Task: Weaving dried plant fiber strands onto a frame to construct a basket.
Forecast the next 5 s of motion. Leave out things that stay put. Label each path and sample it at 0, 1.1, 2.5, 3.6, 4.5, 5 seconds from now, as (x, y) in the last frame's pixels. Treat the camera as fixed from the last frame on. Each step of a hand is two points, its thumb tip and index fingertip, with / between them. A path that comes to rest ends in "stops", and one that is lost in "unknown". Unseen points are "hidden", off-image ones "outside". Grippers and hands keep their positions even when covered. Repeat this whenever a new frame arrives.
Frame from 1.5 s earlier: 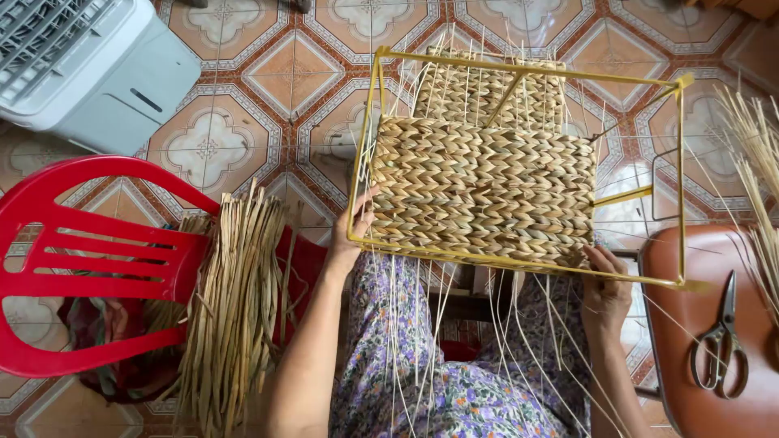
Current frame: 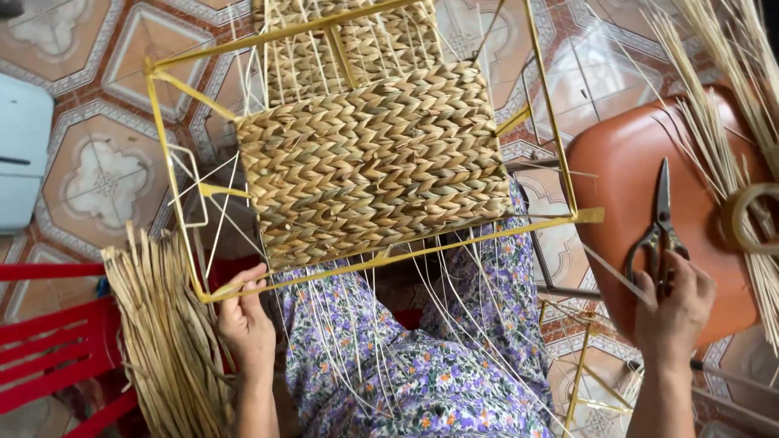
yellow wire basket frame with woven base: (371, 168) (356, 164) (354, 164) (353, 171) (351, 181) (336, 180)
black-handled metal scissors: (661, 231) (533, 287) (519, 267) (495, 254) (534, 266) (524, 254)
short dried fiber offcut: hidden hidden hidden hidden (80, 258) (175, 319)
left hand: (250, 282)/(255, 271) (458, 205)/(445, 168) (462, 230)/(438, 203) (453, 208)/(447, 211) (114, 234)/(75, 219) (159, 288)/(177, 278)
right hand: (643, 277)/(676, 264) (531, 326)/(547, 283) (519, 303)/(530, 262) (499, 290)/(505, 246) (520, 293)/(560, 236) (521, 287)/(535, 239)

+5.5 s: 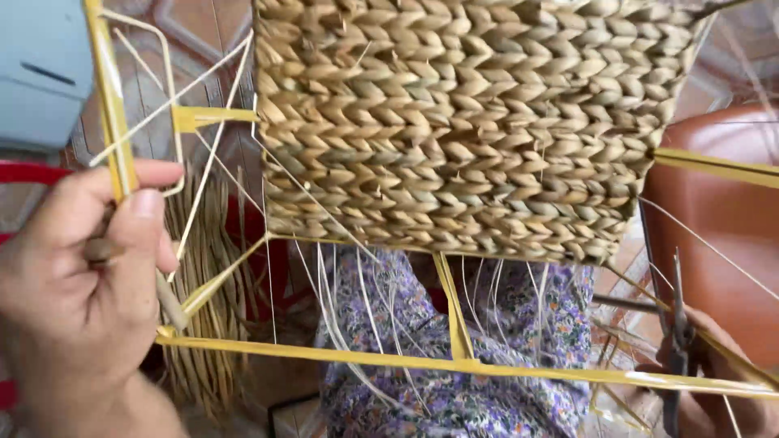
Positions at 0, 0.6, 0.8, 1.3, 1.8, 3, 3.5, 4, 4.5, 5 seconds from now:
yellow wire basket frame with woven base: (456, 128) (471, 213) (472, 206) (467, 207) (458, 210) (451, 198) stops
black-handled metal scissors: (679, 331) (669, 352) (648, 339) (645, 345) hidden (562, 247) (572, 232) (581, 226) (572, 265) (562, 248)
short dried fiber offcut: (152, 286) (265, 271) hidden hidden hidden hidden hidden hidden hidden hidden
left hand: (143, 193)/(160, 169) (275, 265)/(268, 247) (260, 252)/(227, 246) (519, 191)/(530, 188) (525, 161)/(530, 167) (555, 139)/(558, 133) (584, 155)/(571, 149) (576, 136)/(569, 138) (573, 183)/(565, 182) (577, 160)/(570, 160)
right hand: (640, 377)/(652, 332) (648, 386)/(680, 337) (630, 382)/(666, 338) (633, 384)/(665, 340) unknown

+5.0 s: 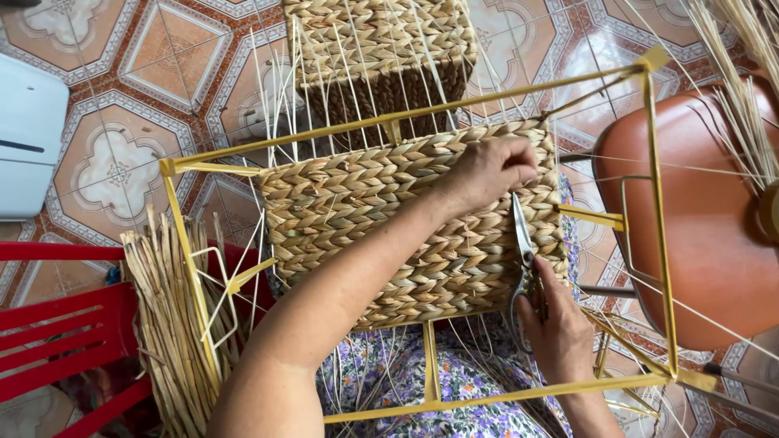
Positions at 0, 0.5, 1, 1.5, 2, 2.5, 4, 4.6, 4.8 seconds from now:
black-handled metal scissors: (527, 259) (513, 262) (468, 202) (466, 200) (460, 198) (507, 242) (497, 265) (467, 251) (471, 253)
left hand: (528, 172)/(522, 173) (422, 151)/(420, 143) (434, 137)/(431, 139) (431, 139)/(431, 141) (432, 137)/(430, 140) (430, 153)/(433, 150) (398, 185)/(404, 186) (426, 207)/(415, 207) (427, 198)/(416, 205)
right hand: (520, 300)/(543, 260) (509, 305)/(529, 258) (475, 245)/(477, 194) (472, 242)/(472, 191) (464, 237)/(465, 187) (508, 285)/(518, 236) (497, 310)/(508, 260) (477, 296)/(478, 243) (481, 296)/(484, 245)

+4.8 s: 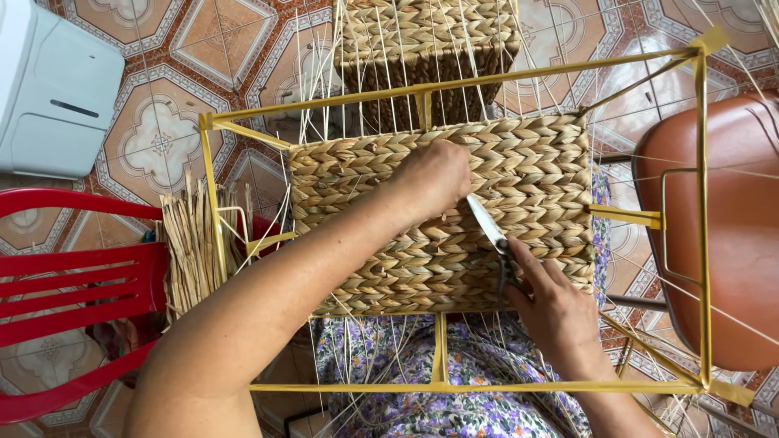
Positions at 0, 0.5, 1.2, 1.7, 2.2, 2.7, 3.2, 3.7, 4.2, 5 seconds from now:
black-handled metal scissors: (503, 247) (516, 270) (508, 264) (489, 253) (537, 275) (523, 273) (516, 267) (515, 269) (525, 276) (546, 329)
left hand: (463, 187)/(451, 193) (456, 201)/(451, 202) (461, 207)/(455, 198) (454, 205)/(447, 202) (460, 201)/(456, 199) (482, 218)/(477, 214) (482, 213)/(477, 213) (484, 209)/(480, 208) (440, 205)/(443, 206) (484, 275)/(481, 271)
right hand: (509, 292)/(517, 240) (519, 319)/(531, 266) (512, 313)/(515, 257) (491, 297)/(497, 249) (537, 321)/(549, 271) (526, 324)/(533, 269) (521, 318)/(526, 266) (521, 317)/(527, 265) (530, 325)/(538, 272) (556, 374)/(556, 318)

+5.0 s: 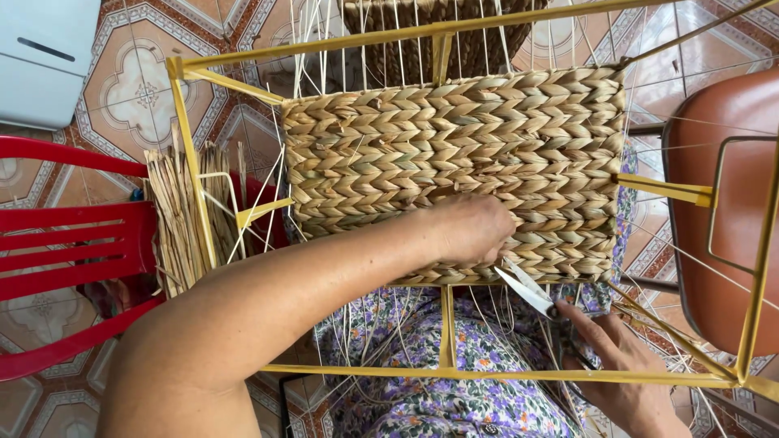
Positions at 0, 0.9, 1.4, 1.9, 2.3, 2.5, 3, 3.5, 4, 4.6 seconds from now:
black-handled metal scissors: (553, 311) (533, 296) (520, 285) (540, 288) (544, 293) (537, 287) (536, 285) (521, 284) (559, 324) (521, 282)
left hand: (491, 255)/(488, 251) (485, 243)/(491, 242) (487, 242)/(492, 242) (478, 217)/(483, 210) (481, 225)/(481, 217) (481, 227)/(478, 221) (481, 222)/(479, 220) (478, 219)/(474, 219) (511, 271)/(521, 246) (457, 216)/(462, 202)
right hand: (561, 356)/(565, 301) (543, 338)/(539, 285) (536, 331)/(528, 276) (547, 341)/(547, 281) (552, 344)/(552, 286) (549, 341)/(546, 282) (548, 340)/(545, 281) (530, 335)/(532, 278) (563, 359)/(558, 303) (529, 329)/(528, 269)

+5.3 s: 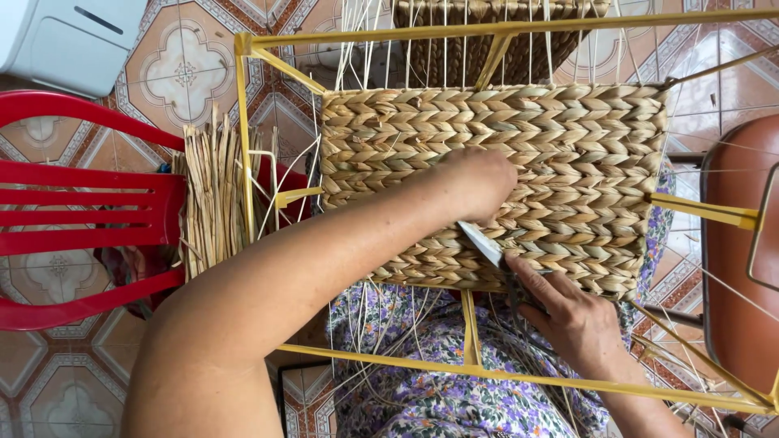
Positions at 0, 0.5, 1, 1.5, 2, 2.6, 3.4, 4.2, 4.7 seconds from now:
black-handled metal scissors: (505, 264) (524, 249) (498, 240) (487, 243) (473, 239) (506, 248) (491, 236) (556, 227) (558, 225)
left hand: (478, 206)/(480, 194) (470, 184)/(471, 181) (480, 189)/(483, 178) (424, 179)/(424, 179) (434, 181)/(429, 172) (441, 160)/(444, 162) (437, 165)/(439, 164) (482, 144)/(483, 151) (477, 143)/(473, 149)
right hand: (520, 310)/(513, 257) (532, 300)/(530, 240) (515, 289)/(507, 233) (505, 291)/(493, 232) (488, 287)/(478, 229) (509, 295)/(511, 240) (499, 283)/(497, 228) (552, 276)/(567, 223) (556, 273)/(573, 221)

